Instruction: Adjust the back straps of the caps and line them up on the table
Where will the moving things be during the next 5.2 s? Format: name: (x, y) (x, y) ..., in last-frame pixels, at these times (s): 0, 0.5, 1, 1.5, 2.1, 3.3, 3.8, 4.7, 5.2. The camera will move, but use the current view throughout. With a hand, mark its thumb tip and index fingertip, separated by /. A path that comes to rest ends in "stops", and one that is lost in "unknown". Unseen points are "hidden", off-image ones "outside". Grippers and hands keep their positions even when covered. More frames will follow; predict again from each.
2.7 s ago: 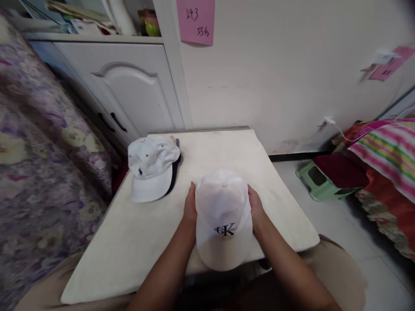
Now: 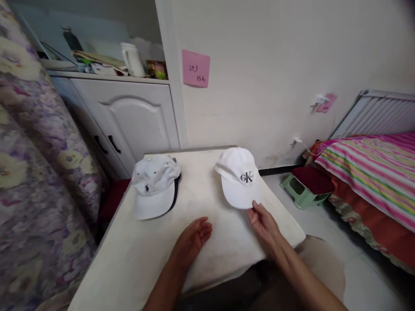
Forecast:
white cap with CK logo: (238, 176) (233, 158) (235, 159) (238, 161) stops
white cap with polo player logo: (155, 185) (155, 185) (155, 185) (155, 185) (155, 185) (155, 185) (157, 182) (163, 145) (233, 205)
left hand: (202, 223)/(206, 219) (202, 222)/(205, 219) (201, 221)/(205, 219) (203, 222)/(206, 219) (203, 222)/(206, 219) (146, 227)/(144, 224) (142, 217)/(141, 213) (163, 175)/(161, 165) (239, 238)/(232, 223)
right hand: (250, 201)/(255, 199) (245, 167)/(242, 168) unknown

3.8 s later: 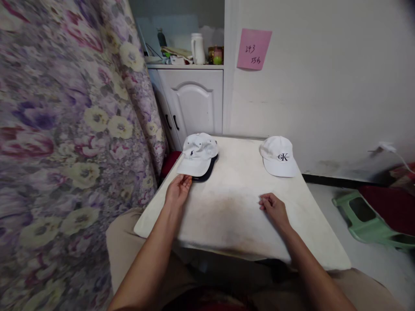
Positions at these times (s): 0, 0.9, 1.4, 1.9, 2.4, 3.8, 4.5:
white cap with polo player logo: (198, 154) (207, 123) (261, 193) (262, 204) (261, 189) (262, 220) (255, 219)
left hand: (184, 176)/(183, 173) (202, 148)/(202, 138) (257, 223)/(254, 208) (236, 188)/(244, 186) (246, 183)/(247, 169) (229, 200)/(231, 191) (239, 207)/(233, 201)
right hand: (262, 198)/(261, 198) (262, 195)/(261, 196) (290, 185)/(282, 182) (288, 191)/(278, 184) (305, 186)/(288, 181) (306, 212)/(296, 207) (290, 214)/(287, 220)

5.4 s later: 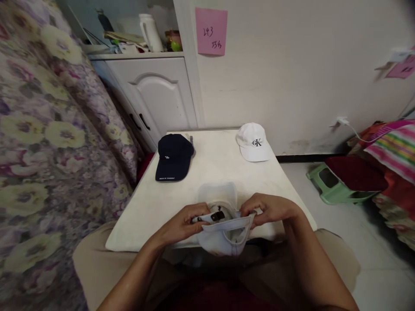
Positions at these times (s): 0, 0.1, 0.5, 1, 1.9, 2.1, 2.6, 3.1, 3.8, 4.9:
white cap with polo player logo: (224, 228) (224, 228) (225, 225) (225, 223) (229, 219) (229, 220) (228, 220) (228, 218) (228, 223) (228, 226)
left hand: (211, 224)/(211, 227) (211, 218)/(212, 221) (212, 204)/(209, 208) (213, 202)/(214, 207) (225, 196)/(224, 199) (224, 197)/(222, 200) (218, 196)/(218, 198) (209, 203)/(213, 203) (209, 213)/(215, 213) (214, 214)/(215, 215)
right hand: (251, 232)/(243, 228) (251, 231)/(244, 229) (248, 235)/(248, 232) (241, 197)/(242, 194) (225, 195)/(227, 191) (222, 200)/(225, 193) (233, 179)/(230, 187) (248, 186)/(239, 192) (231, 209)/(229, 213) (227, 212)/(229, 217)

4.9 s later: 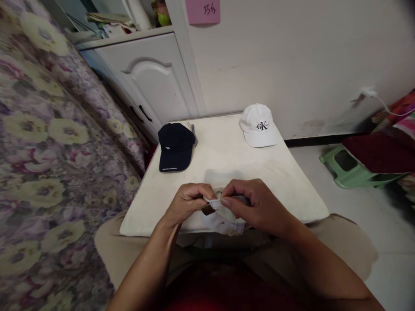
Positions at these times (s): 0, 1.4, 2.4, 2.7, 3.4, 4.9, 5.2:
left hand: (210, 205)/(212, 205) (212, 203)/(214, 205) (221, 200)/(219, 202) (220, 198)/(218, 199) (219, 198)/(219, 198) (217, 201)/(217, 204) (222, 202)/(220, 206)
right hand: (222, 203)/(225, 208) (219, 200)/(222, 204) (225, 200)/(229, 205) (223, 199)/(227, 202) (227, 195)/(232, 199) (231, 202)/(234, 205) (227, 206)/(231, 208)

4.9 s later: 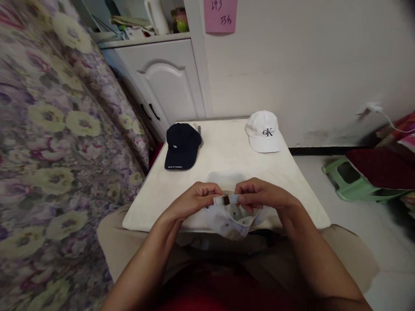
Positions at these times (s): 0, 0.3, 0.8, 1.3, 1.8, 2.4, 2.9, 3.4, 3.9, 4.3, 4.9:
left hand: (224, 199)/(223, 203) (229, 201)/(226, 205) (229, 202)/(225, 205) (228, 202)/(224, 205) (223, 194)/(218, 208) (232, 201)/(227, 208) (232, 201)/(224, 207) (225, 195)/(213, 207) (221, 186)/(225, 204) (224, 191)/(220, 207) (231, 199)/(221, 204)
right hand: (237, 202)/(240, 205) (234, 205)/(236, 208) (234, 202)/(239, 207) (236, 205)/(240, 207) (237, 204)/(241, 207) (237, 206)/(241, 207) (235, 205)/(240, 207) (235, 204)/(237, 204) (234, 204)/(232, 204) (234, 202)/(234, 202) (235, 200)/(242, 203)

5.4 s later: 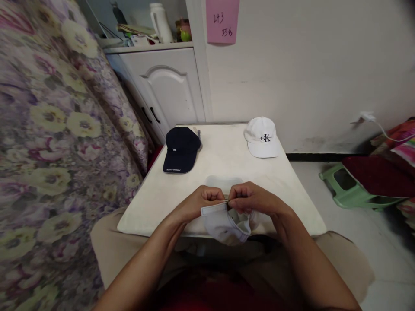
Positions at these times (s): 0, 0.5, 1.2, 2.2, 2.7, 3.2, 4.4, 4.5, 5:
white cap with polo player logo: (227, 223) (228, 223) (229, 225) (233, 221) (235, 221) (240, 212) (249, 210) (251, 212) (247, 209)
left hand: (229, 203)/(220, 209) (224, 199)/(215, 210) (231, 212)/(221, 211) (230, 214)/(231, 202) (228, 207)/(229, 206) (229, 199)/(217, 205) (247, 195)/(245, 196) (248, 199)/(246, 196) (244, 192)/(249, 179)
right hand: (229, 206)/(233, 207) (227, 209)/(229, 207) (226, 207)/(231, 208) (236, 200)/(240, 203) (253, 220)/(247, 209) (267, 201)/(257, 191) (269, 203)/(252, 185) (270, 205)/(254, 187) (260, 189)/(254, 180)

